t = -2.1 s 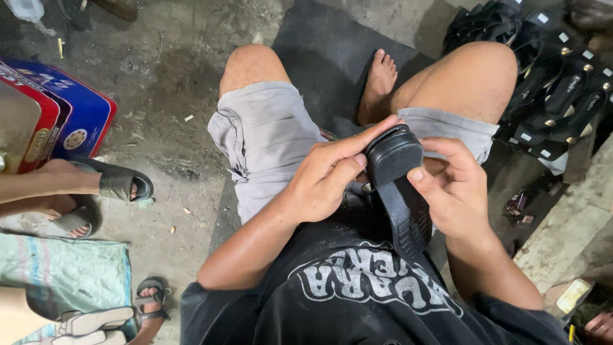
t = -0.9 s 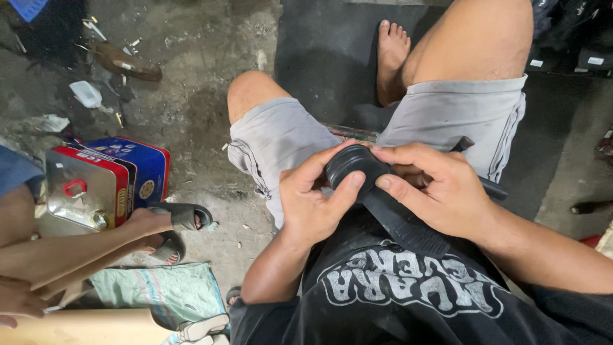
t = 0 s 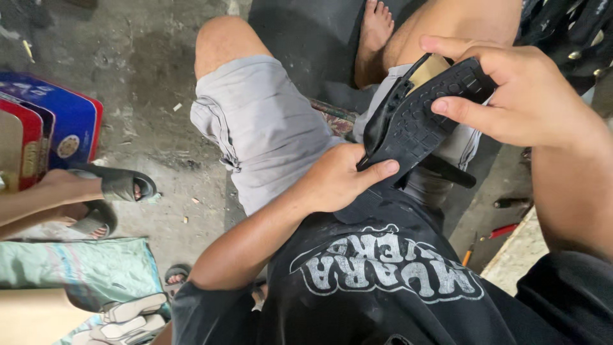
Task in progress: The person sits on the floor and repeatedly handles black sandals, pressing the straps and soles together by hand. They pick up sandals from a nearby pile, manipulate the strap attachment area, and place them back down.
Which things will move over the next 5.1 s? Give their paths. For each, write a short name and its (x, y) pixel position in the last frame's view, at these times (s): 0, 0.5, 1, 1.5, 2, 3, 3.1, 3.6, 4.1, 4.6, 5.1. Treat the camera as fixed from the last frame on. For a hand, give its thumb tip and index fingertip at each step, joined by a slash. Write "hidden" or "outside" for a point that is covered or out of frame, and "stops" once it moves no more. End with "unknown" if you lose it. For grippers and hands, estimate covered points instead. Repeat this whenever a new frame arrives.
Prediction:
black sandal with gold ornament: (407, 129) (413, 121) (424, 116) (414, 151) (409, 145) (398, 88) (404, 91) (403, 84) (425, 85) (428, 84) (572, 136)
left hand: (395, 168)/(379, 174) (398, 146)/(365, 91) (398, 121)/(396, 75) (402, 168)/(411, 134) (384, 141)/(387, 122) (370, 87)/(354, 52) (402, 113)/(392, 65) (433, 103)/(449, 85) (427, 102)/(436, 92) (428, 94)/(428, 86) (507, 164)/(522, 125)
right hand: (440, 109)/(449, 87) (439, 107)/(465, 81) (454, 93)/(480, 64) (450, 152)/(454, 141) (444, 134)/(450, 123) (444, 104)/(457, 84) (447, 102)/(458, 83) (445, 108)/(460, 89) (463, 119)/(471, 94) (484, 112)/(474, 82) (606, 233)/outside

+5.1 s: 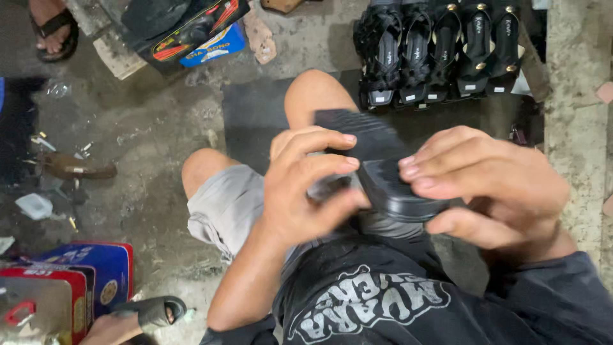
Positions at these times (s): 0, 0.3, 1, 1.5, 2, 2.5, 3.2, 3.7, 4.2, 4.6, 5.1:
black sandal with gold ornament: (381, 163) (367, 153) (314, 168) (306, 165) (305, 166) (301, 161) (312, 134) (319, 164) (307, 167) (277, 158) outside
left hand: (365, 192)/(351, 166) (366, 222)/(344, 189) (310, 206)/(270, 192) (313, 187)/(289, 175) (284, 204)/(283, 181) (290, 192)/(270, 173) (303, 150)/(300, 134) (292, 166)/(293, 142) (261, 159)/(269, 153) (219, 142)/(240, 130) (192, 114)/(219, 98)
right hand: (427, 225)/(428, 182) (386, 224)/(373, 183) (329, 180)/(315, 156) (314, 182)/(308, 174) (321, 176)/(314, 159) (321, 166)/(320, 157) (327, 149)/(319, 143) (341, 159)/(348, 153) (350, 154)/(357, 158) (352, 172)/(339, 165) outside

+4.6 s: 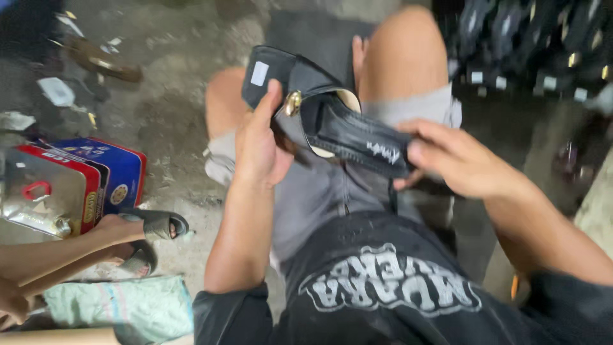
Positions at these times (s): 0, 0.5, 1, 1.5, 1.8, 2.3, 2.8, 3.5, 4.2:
black sandal with gold ornament: (328, 117) outside outside (323, 182) (312, 185) (320, 182) (327, 180) (332, 174) (334, 177)
black-handled hammer: (395, 196) (395, 196) (395, 196) (403, 201) (482, 186) (401, 211) (395, 209) (403, 163) (419, 193)
left hand: (269, 85)/(292, 76) (255, 41)/(284, 30) (248, 34)/(209, 1) (328, 184)/(287, 110) (327, 205)/(296, 134) (338, 221)/(320, 146) (338, 204)/(326, 144) (334, 178)/(321, 127) (348, 199)/(344, 160)
right hand: (408, 151)/(391, 140) outside outside (405, 219)/(385, 185) (434, 188)/(441, 158) (370, 229)/(366, 220) (356, 219)/(356, 208) (367, 177)/(365, 163) (375, 196)/(375, 187)

